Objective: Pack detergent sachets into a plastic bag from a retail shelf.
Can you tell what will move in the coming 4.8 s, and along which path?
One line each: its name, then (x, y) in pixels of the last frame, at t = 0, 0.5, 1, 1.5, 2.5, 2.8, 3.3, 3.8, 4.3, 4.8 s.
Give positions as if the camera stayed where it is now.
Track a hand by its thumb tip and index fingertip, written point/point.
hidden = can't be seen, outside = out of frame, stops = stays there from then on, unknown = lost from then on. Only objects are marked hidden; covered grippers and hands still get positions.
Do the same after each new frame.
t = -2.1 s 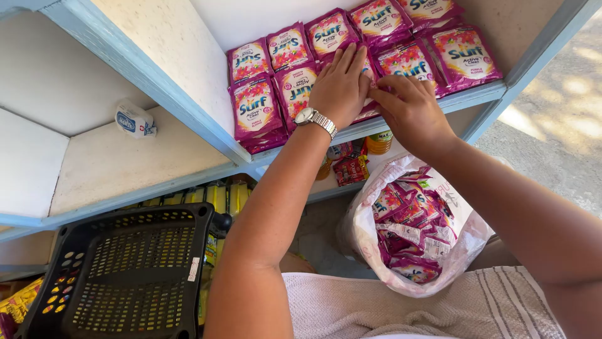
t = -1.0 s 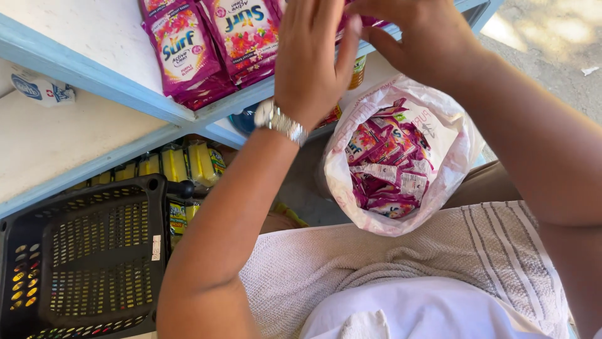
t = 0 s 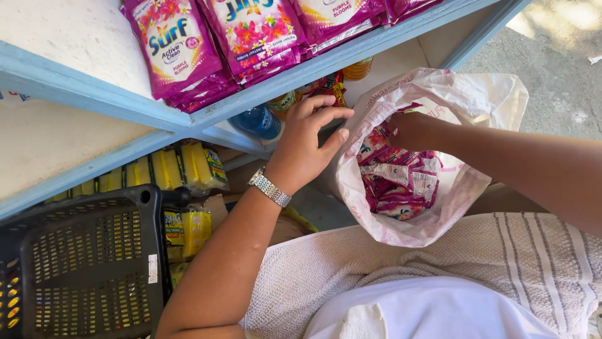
purple Surf detergent sachet strip: hidden (377, 130) (388, 136) (383, 124) (351, 105) (385, 125) (383, 116) (386, 126) (382, 119) (380, 126)
left hand: (346, 135)/(349, 115) (347, 137)/(352, 115) (355, 142)/(360, 100) (369, 135)/(365, 122) (293, 87)/(311, 81) (328, 112)/(322, 98) (347, 122)/(351, 101) (343, 122)/(347, 100) (360, 128)/(355, 100) (356, 122)/(352, 111)
right hand: (390, 141)/(392, 134) (378, 140)/(385, 131) (400, 158)/(405, 146) (411, 128)/(396, 99) (391, 139)/(377, 130) (402, 124)/(387, 72) (405, 106)/(392, 65) (404, 106)/(393, 68) (403, 101)/(391, 77) (400, 111)/(389, 94)

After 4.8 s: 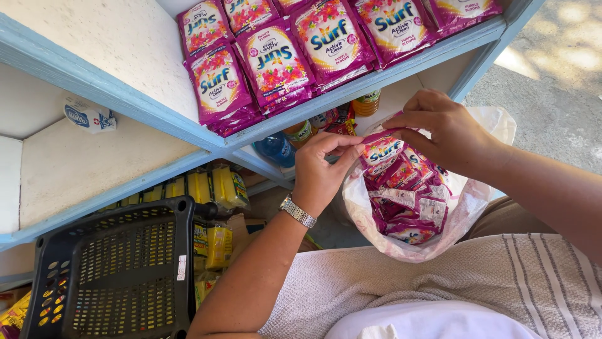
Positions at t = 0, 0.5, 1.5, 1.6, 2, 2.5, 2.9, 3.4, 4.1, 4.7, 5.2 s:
purple Surf detergent sachet strip: (382, 151) (383, 157) (380, 131) (386, 130) (402, 128) (392, 161) (370, 149) (360, 141) (376, 149) (389, 167) (382, 154)
left hand: (361, 147)/(358, 139) (363, 151)/(364, 144) (378, 160)/(366, 135) (381, 164)/(371, 133) (379, 161)/(393, 164) (356, 136)/(389, 148) (344, 130)/(366, 129) (358, 145)/(354, 129) (374, 152)/(372, 141) (384, 166)/(392, 163) (380, 160)/(382, 145)
right hand: (399, 138)/(389, 125) (394, 151)/(386, 141) (390, 148)/(377, 132) (393, 140)/(381, 123) (410, 111)/(400, 86) (398, 129)/(392, 119) (397, 160)/(371, 154) (388, 154)/(395, 106) (389, 148)/(384, 130) (390, 139)/(381, 133) (388, 128)/(379, 120)

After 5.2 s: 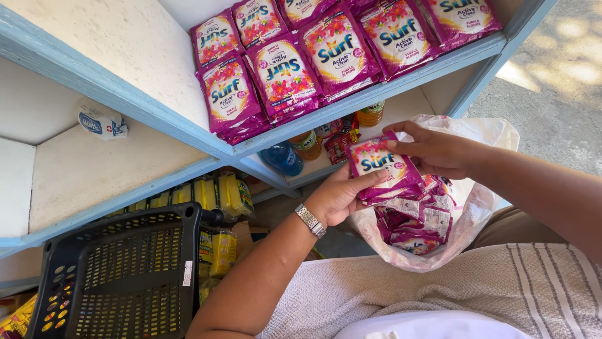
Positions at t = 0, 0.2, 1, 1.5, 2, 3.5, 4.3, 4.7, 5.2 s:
purple Surf detergent sachet strip: (384, 168) (367, 153) (365, 155) (382, 130) outside (393, 59) stops
left hand: (382, 173)/(385, 159) (373, 165)/(357, 142) (332, 139)/(342, 135) (336, 129)/(351, 124) outside (424, 26)/outside (345, 160)/(351, 150) (343, 160)/(350, 148) (349, 160)/(355, 149)
right hand: (390, 142)/(382, 135) (387, 148)/(378, 134) (392, 159)/(384, 146) (418, 134)/(395, 106) (444, 10)/outside (430, 31)/(440, 16) (394, 187)/(385, 173) (393, 182)/(396, 181) (384, 176)/(388, 175)

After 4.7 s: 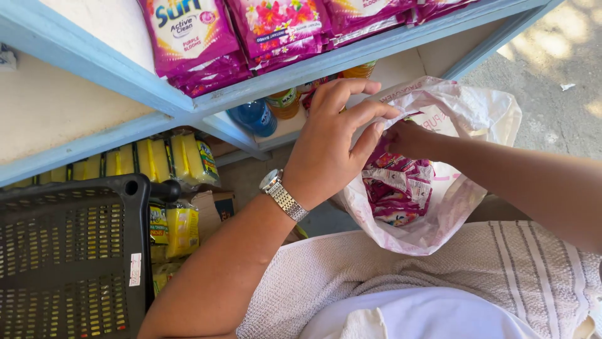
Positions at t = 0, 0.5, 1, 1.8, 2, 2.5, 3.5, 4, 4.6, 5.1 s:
purple Surf detergent sachet strip: hidden (382, 146) (400, 165) (423, 104) (426, 114) (414, 121) (411, 112) (414, 115) (419, 116) (433, 133)
left hand: (377, 129)/(392, 114) (383, 129)/(394, 116) (374, 129)/(391, 110) (375, 100)/(387, 126) (375, 97)/(377, 113) (380, 101)/(379, 101) (395, 118)/(401, 82) (384, 113)/(396, 80) (398, 118)/(406, 105) (420, 160)/(406, 82)
right hand: (390, 149)/(393, 147) (382, 143)/(385, 140) (415, 163)/(412, 153) (457, 89)/(456, 90) (458, 86)/(459, 89) (449, 87)/(443, 58) (438, 101)/(433, 69) (446, 95)/(439, 71) (431, 122)/(431, 79) (452, 114)/(446, 102)

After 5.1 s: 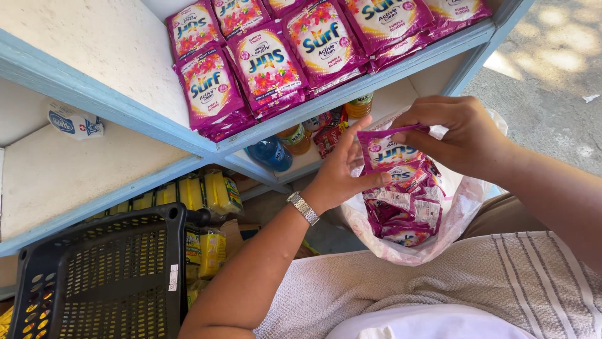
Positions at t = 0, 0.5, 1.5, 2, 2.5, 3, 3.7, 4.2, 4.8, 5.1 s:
purple Surf detergent sachet strip: (393, 157) (402, 146) (374, 146) (361, 144) (357, 141) (381, 164) (380, 127) (367, 134) (358, 139) (360, 159)
left hand: (387, 180)/(371, 119) (385, 168)/(396, 181) (330, 117)/(380, 121) (343, 126)/(366, 123) (351, 134)/(354, 121) (377, 149)/(383, 120) (363, 148)/(360, 139) (352, 140)/(345, 118) (354, 138)/(335, 101) (364, 156)/(355, 129)
right hand: (402, 141)/(394, 132) (426, 91)/(425, 84) (392, 177)/(377, 168) (398, 183)/(373, 176) (388, 147)/(395, 110) (382, 137)/(373, 126) (408, 102)/(405, 105) (392, 122)/(379, 116) (384, 133)/(372, 131) (374, 166)/(361, 149)

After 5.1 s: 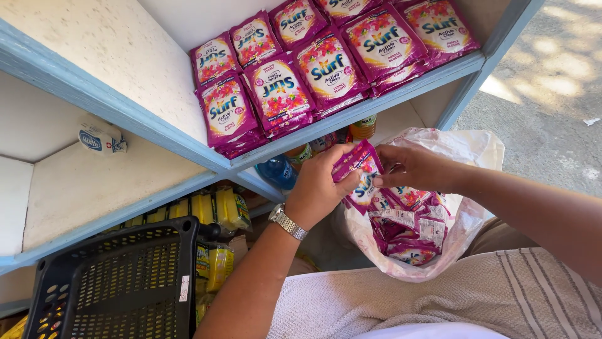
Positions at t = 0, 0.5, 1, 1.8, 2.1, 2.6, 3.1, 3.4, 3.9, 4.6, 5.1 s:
purple Surf detergent sachet strip: (360, 175) (364, 172) (360, 168) (381, 133) (419, 41) (437, 9) (432, 13) (429, 15) (433, 22) (428, 21) hidden
left hand: (363, 172)/(355, 148) (336, 158)/(344, 152) (332, 151)/(342, 148) (343, 143)/(347, 117) (381, 34)/(382, 1) outside outside outside (437, 40)/(432, 6) (451, 19)/outside unknown
right hand: (374, 182)/(362, 167) (383, 167)/(369, 165) (382, 169)/(368, 160) (424, 116)/(413, 113) (473, 50)/(471, 44) (461, 50)/(472, 9) (452, 58)/(447, 27) (453, 63)/(458, 17) (461, 63)/(476, 11) (465, 64)/(464, 30) (442, 88)/(445, 54)

